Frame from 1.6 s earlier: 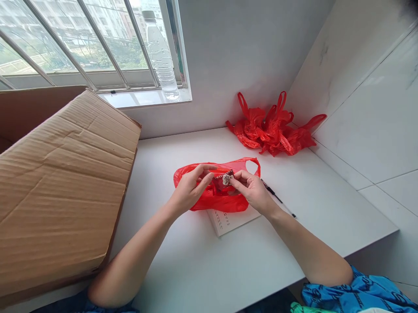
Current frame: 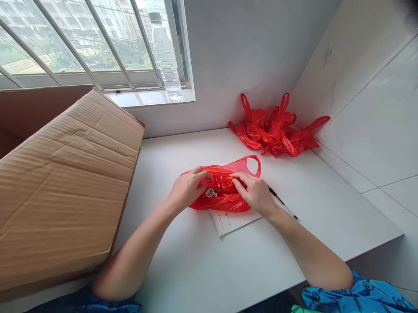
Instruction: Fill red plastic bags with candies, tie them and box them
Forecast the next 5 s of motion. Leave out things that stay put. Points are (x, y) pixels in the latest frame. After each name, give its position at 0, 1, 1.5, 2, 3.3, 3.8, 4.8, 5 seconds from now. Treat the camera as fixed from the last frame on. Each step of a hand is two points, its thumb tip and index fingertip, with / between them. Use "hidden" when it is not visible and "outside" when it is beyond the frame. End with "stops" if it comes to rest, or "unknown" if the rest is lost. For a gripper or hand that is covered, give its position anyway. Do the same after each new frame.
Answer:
left hand: (206, 183)/(210, 183) (216, 183)/(214, 178) (223, 186)/(225, 176) (223, 182)/(224, 178) (223, 177)/(217, 186) (223, 177)/(217, 189) (220, 177)/(215, 185) (219, 173)/(218, 183)
right hand: (235, 181)/(230, 179) (237, 177)/(232, 176) (231, 183)/(227, 179) (237, 179)/(236, 178) (234, 182)/(240, 188) (228, 185)/(237, 195) (228, 189)/(223, 185) (233, 187)/(226, 180)

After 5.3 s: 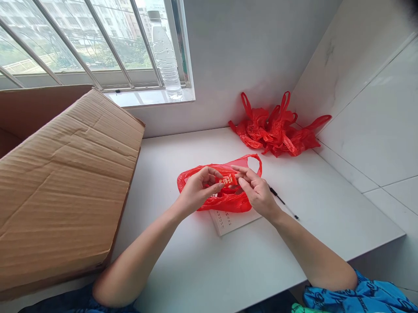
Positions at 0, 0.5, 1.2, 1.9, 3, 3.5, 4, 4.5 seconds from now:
red plastic bag: (224, 196) (224, 196) (224, 192) (224, 183) (209, 171) (210, 185) (211, 185) (204, 188)
left hand: (226, 184)/(221, 181) (213, 177)/(214, 172) (191, 189)/(191, 194) (154, 105)/(161, 98) (181, 140)/(182, 141) (211, 150)/(209, 174) (221, 170)/(216, 174) (211, 164)/(209, 153)
right hand: (239, 180)/(231, 167) (241, 178)/(237, 166) (262, 164)/(260, 165) (276, 127)/(268, 95) (236, 143)/(229, 128) (210, 155)/(211, 156) (221, 146)/(204, 155) (210, 164)/(207, 162)

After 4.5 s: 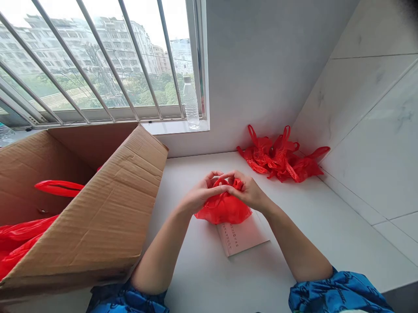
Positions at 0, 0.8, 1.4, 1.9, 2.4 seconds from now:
red plastic bag: (223, 205) (222, 207) (213, 193) (218, 200) (223, 207)
left hand: (227, 187)/(225, 177) (224, 185)/(229, 174) (201, 169)/(202, 167) (209, 186)/(207, 183) (218, 200)/(219, 188)
right hand: (226, 187)/(223, 184) (228, 189)/(230, 189) (262, 204)/(265, 206) (227, 206)/(224, 177) (220, 204)/(219, 185)

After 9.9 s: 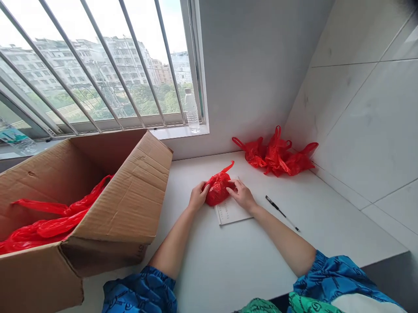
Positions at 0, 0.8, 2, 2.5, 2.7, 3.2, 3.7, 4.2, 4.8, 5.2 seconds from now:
red plastic bag: (218, 189) (221, 195) (226, 182) (226, 180) (227, 186) (229, 184) (228, 196) stops
left hand: (210, 185)/(212, 187) (209, 186)/(210, 187) (198, 178)/(199, 179) (214, 184)/(218, 175) (211, 187)/(219, 191) (230, 197)/(230, 203) (214, 212)/(216, 194) (220, 199)/(217, 204) (221, 202)/(216, 200) (217, 198)/(216, 198)
right hand: (229, 189)/(228, 184) (234, 183)/(234, 187) (257, 169)/(257, 172) (240, 177)/(236, 170) (230, 181)/(232, 186) (235, 198)/(233, 186) (244, 205)/(238, 192) (240, 198)/(236, 197) (241, 202)/(249, 206) (246, 202)/(251, 198)

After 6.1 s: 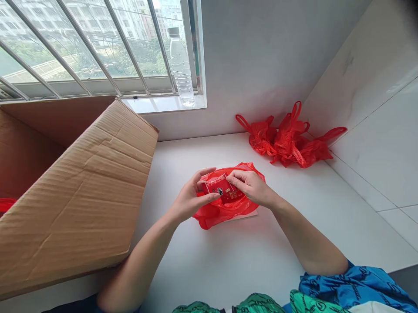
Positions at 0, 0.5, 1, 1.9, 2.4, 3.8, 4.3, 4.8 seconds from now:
red plastic bag: (227, 203) (227, 203) (227, 203) (228, 188) (231, 196) stops
red snack packet with black and white lettering: (221, 188) (224, 185) (218, 190) (223, 199) stops
dark red candy with long white label: hidden hidden hidden (232, 185) (227, 180) (217, 182) (220, 183) (216, 179)
left hand: (220, 194)/(216, 171) (211, 186)/(215, 186) (210, 181)/(213, 198) (224, 204)/(229, 196) (221, 197)/(221, 191) (214, 183)/(215, 191) (213, 184)/(215, 195) (210, 180)/(212, 188)
right hand: (229, 177)/(237, 190) (233, 171)/(236, 187) (229, 179)/(227, 187) (233, 184)/(229, 181) (233, 171)/(230, 170) (226, 182)/(227, 190) (227, 184)/(233, 192) (227, 181)/(227, 193)

